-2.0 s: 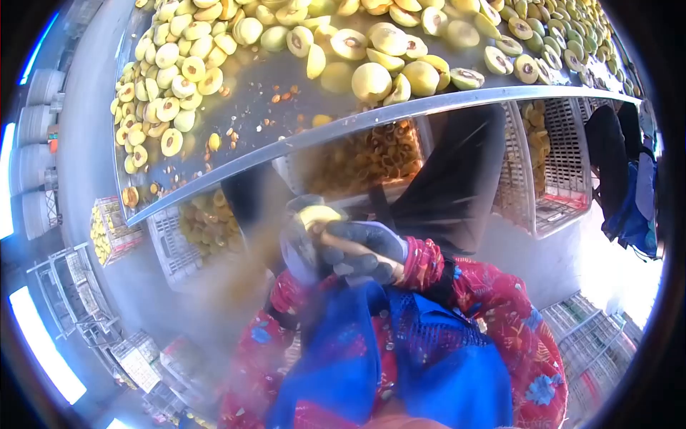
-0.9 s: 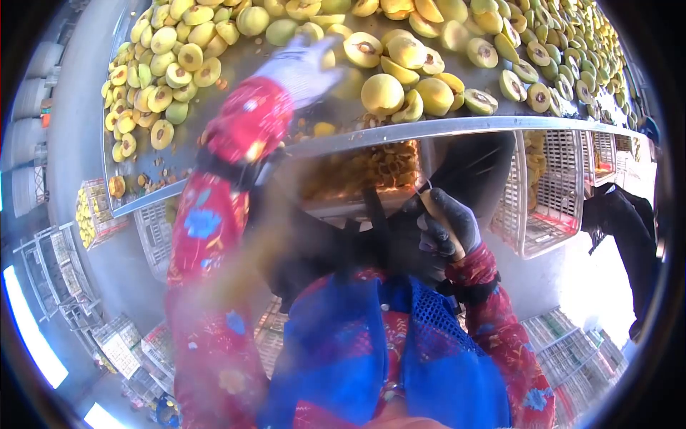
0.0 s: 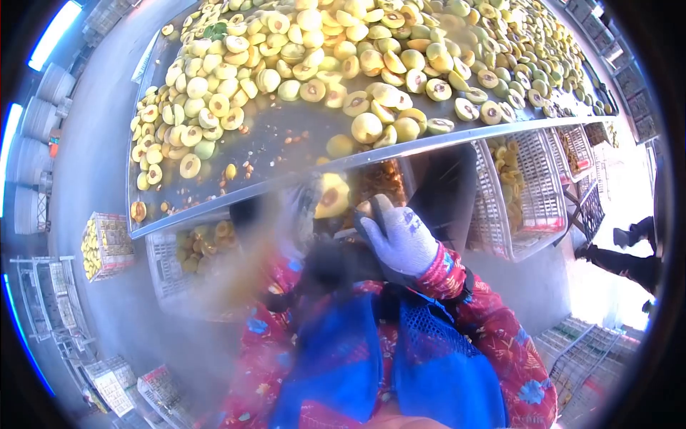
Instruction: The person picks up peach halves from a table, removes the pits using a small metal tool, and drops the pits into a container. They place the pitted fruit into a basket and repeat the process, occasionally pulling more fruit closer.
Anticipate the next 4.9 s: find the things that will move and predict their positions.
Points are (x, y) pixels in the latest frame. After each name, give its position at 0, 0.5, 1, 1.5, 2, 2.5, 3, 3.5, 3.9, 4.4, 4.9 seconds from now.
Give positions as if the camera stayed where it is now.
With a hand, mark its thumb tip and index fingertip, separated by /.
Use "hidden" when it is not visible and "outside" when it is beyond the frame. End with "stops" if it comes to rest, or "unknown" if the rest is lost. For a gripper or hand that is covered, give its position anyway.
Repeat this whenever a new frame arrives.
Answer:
metal pitting tool with wooden handle: (368, 214) (370, 241) (374, 252) (375, 242) (376, 231) (376, 222) (374, 236) (371, 241) (388, 214) (403, 200) (367, 174)
yellow peach half: (330, 195) (353, 223) (343, 218) hidden hidden hidden hidden hidden hidden hidden hidden
yellow peach half: (340, 146) (340, 146) (340, 146) (341, 145) (343, 144) (354, 205) (352, 209) (351, 215) hidden hidden hidden
pale yellow peach half: (367, 128) (367, 128) (367, 128) (367, 128) (367, 128) (367, 128) (367, 128) (367, 128) (367, 128) (346, 132) (326, 181)
left hand: (315, 182)/(328, 179) (337, 203)/(354, 204) (327, 206)/(338, 202) (345, 142)/(326, 116) (339, 144)/(338, 130) (335, 187)/(350, 181) (338, 203)/(352, 194) (338, 204)/(353, 199) (224, 211)/(202, 205) (352, 120)/(343, 111) (314, 177)/(326, 164)
right hand: (364, 223)/(372, 212) (361, 249)/(374, 242) (377, 231)/(366, 251) (383, 241)/(375, 229) (398, 215)/(387, 215) (364, 233)/(374, 228) (372, 217)/(374, 239) (369, 223)/(367, 246) (386, 189)/(372, 207) (396, 200)/(388, 196) (347, 174)/(345, 168)

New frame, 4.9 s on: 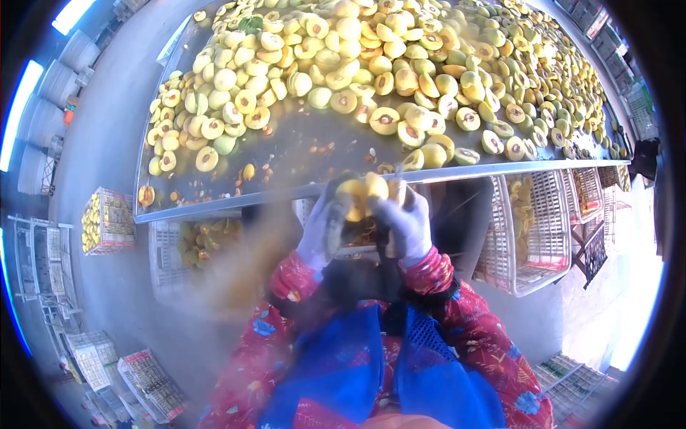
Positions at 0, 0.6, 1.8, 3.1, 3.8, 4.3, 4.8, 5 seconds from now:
metal pitting tool with wooden handle: (396, 198) (355, 234) (358, 248) (365, 255) (393, 238) (387, 221) (386, 256) (394, 251)
pale yellow peach half: (352, 199) (333, 219) (336, 231) (357, 238) hidden hidden hidden hidden
yellow peach half: (375, 191) (354, 123) (354, 123) (354, 123) (354, 123) (363, 184) (371, 217) (365, 221)
left hand: (342, 194)/(354, 181) (304, 202)/(334, 197) (314, 226)/(329, 205) (355, 228)/(362, 228) (347, 118)/(328, 96) (358, 209)/(355, 166) (359, 208)/(367, 203) (350, 208)/(362, 205)
right hand: (377, 196)/(373, 188) (356, 246)/(365, 231) (356, 256)/(356, 251) (355, 260)/(361, 261) (388, 224)/(385, 248) (385, 227)/(390, 220) (373, 254)/(374, 247) (390, 229)/(381, 246)

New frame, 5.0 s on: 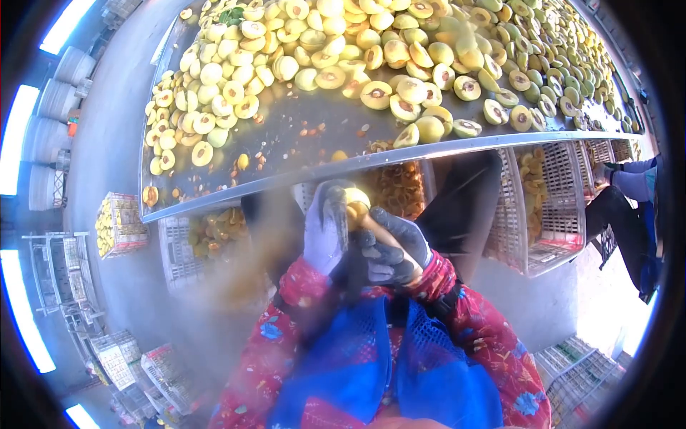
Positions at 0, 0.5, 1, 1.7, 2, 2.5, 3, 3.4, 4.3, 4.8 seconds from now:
metal pitting tool with wooden handle: (384, 237) (399, 218) (416, 206) (361, 233) (367, 253) (383, 254) (369, 238) (394, 222) (379, 211) (377, 256)
yellow peach half with dark centre: (376, 94) (376, 94) (372, 98) (344, 213) (348, 213) (356, 215) (358, 223) hidden hidden hidden
orange-yellow peach half: (356, 86) (356, 86) (356, 86) (356, 86) (356, 86) (356, 86) (356, 86) (356, 86) (347, 182) (358, 208)
left hand: (335, 193)/(350, 188) (244, 183)/(218, 169) (370, 106)/(353, 85) (321, 208)/(340, 198) (337, 213)/(339, 201) (352, 214)/(359, 204) (352, 216)/(358, 217) (262, 169)/(235, 157) (343, 181)/(343, 159) (340, 199)/(352, 194)
right hand: (380, 213)/(368, 233) (395, 210)/(384, 215) (415, 196)/(407, 211) (352, 242)/(363, 236) (359, 273)/(349, 243) (376, 225)/(359, 248) (365, 251)/(367, 241) (388, 233)/(377, 214) (378, 228)/(386, 212) (368, 233)/(358, 254)

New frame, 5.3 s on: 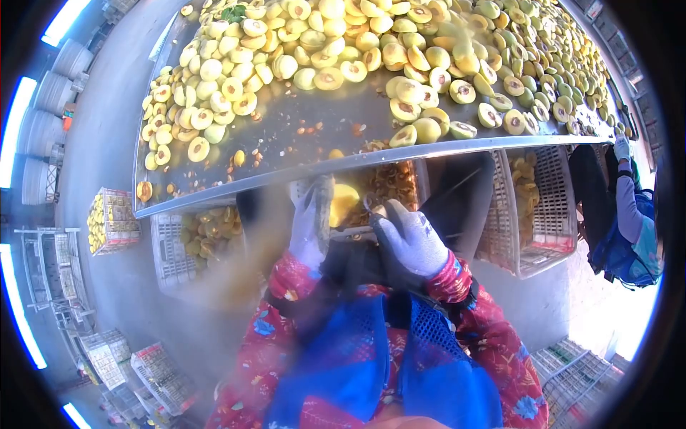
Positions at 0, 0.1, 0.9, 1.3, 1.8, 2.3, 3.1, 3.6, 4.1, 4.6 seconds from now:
metal pitting tool with wooden handle: (378, 214) (375, 217) (366, 246) (386, 209) (387, 198) (355, 230) (378, 251) (377, 206) (389, 182) (348, 168)
orange-yellow peach half: (342, 204) (347, 204) (316, 189) hidden hidden hidden hidden hidden hidden hidden
yellow peach half with red centre: (329, 78) (329, 78) (329, 78) (329, 78) (323, 110) (335, 214) (354, 211) hidden hidden hidden
pale green peach half: (305, 78) (305, 78) (305, 78) (305, 78) (305, 78) (305, 78) (305, 78) (305, 78) (309, 100) (333, 161)
left hand: (326, 193)/(331, 178) (330, 192)/(339, 181) (303, 190)/(294, 170) (275, 100)/(266, 93) (334, 105)/(325, 102) (318, 196)/(332, 190) (343, 198)/(361, 195) (221, 182)/(202, 172) (320, 85)/(317, 94) (313, 147)/(316, 141)
right hand: (380, 222)/(383, 215) (372, 225)/(378, 219) (356, 227)/(354, 251) (380, 193)/(376, 218) (384, 215)/(380, 205) (350, 240)/(362, 232) (367, 218)/(351, 238) (373, 182)/(367, 212) (383, 168)/(380, 191) (346, 176)/(353, 168)

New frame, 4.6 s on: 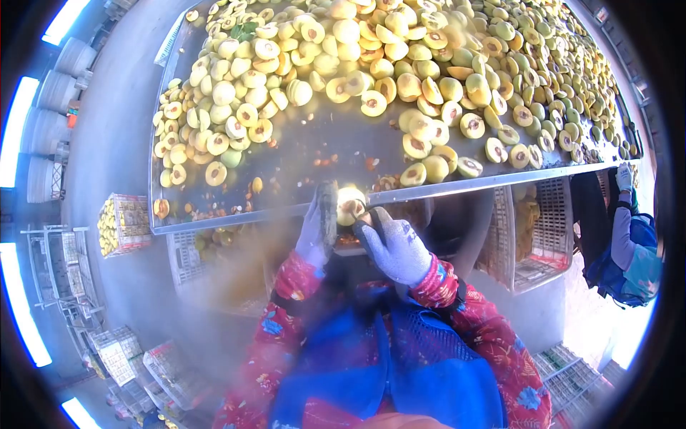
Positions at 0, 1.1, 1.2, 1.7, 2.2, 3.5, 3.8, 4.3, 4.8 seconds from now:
metal pitting tool with wooden handle: (364, 221) (363, 245) (363, 245) (381, 269) (374, 243) (359, 219) (366, 233) (391, 238) (373, 254)
pale green peach half: (349, 206) (347, 232) (350, 232) (364, 228) (365, 228) hidden hidden hidden hidden
yellow peach half with red centre: (260, 131) (260, 131) (260, 131) (260, 131) (260, 131) (338, 201) (355, 213) (300, 221) hidden
yellow peach half: (241, 142) (241, 142) (241, 142) (241, 142) (241, 142) (241, 142) (241, 142) (241, 142) (272, 164)
left hand: (333, 198)/(333, 185) (339, 232)/(331, 210) (339, 227)/(336, 209) (352, 223)/(359, 214) (357, 215)/(367, 217) (316, 183)/(336, 189) (343, 203)/(343, 195) (296, 217)/(292, 210) (250, 138)/(231, 134)
right hand: (363, 230)/(368, 219) (360, 255)/(374, 247) (359, 257)/(370, 246) (369, 256)/(354, 260) (363, 253)/(373, 247) (361, 232)/(370, 216) (358, 241)/(368, 230) (395, 214)/(381, 238) (367, 233)/(364, 260)

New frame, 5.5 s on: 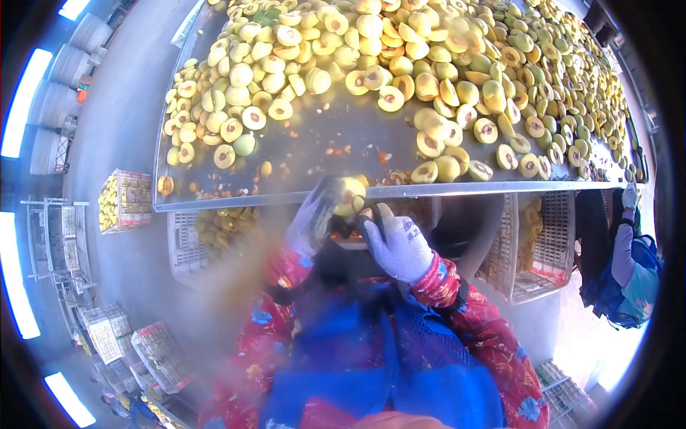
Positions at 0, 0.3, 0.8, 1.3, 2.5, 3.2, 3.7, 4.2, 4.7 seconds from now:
metal pitting tool with wooden handle: (367, 217) (369, 223) (386, 241) (384, 244) (369, 240) (372, 230) (384, 252) (381, 256) (392, 252)
yellow peach half: (348, 196) (358, 206) (371, 208) hidden hidden hidden hidden hidden hidden
green peach half: (244, 145) (244, 145) (244, 145) (244, 145) (361, 208) (356, 213) (373, 213) (377, 217) (379, 216)
left hand: (337, 188)/(347, 184) (333, 197)/(346, 191) (349, 200)/(364, 195) (232, 166)/(217, 159) (346, 198)/(354, 193) (337, 195)/(356, 190) (362, 209)/(369, 191) (362, 200)/(370, 205) (364, 197)/(381, 206)
right hand: (365, 225)/(375, 219) (364, 231)/(375, 225) (381, 219)/(374, 237) (383, 221)/(373, 246) (362, 235)/(367, 235) (369, 241)/(376, 236) (371, 242)/(365, 246) (367, 259)/(366, 248) (379, 229)/(371, 250)

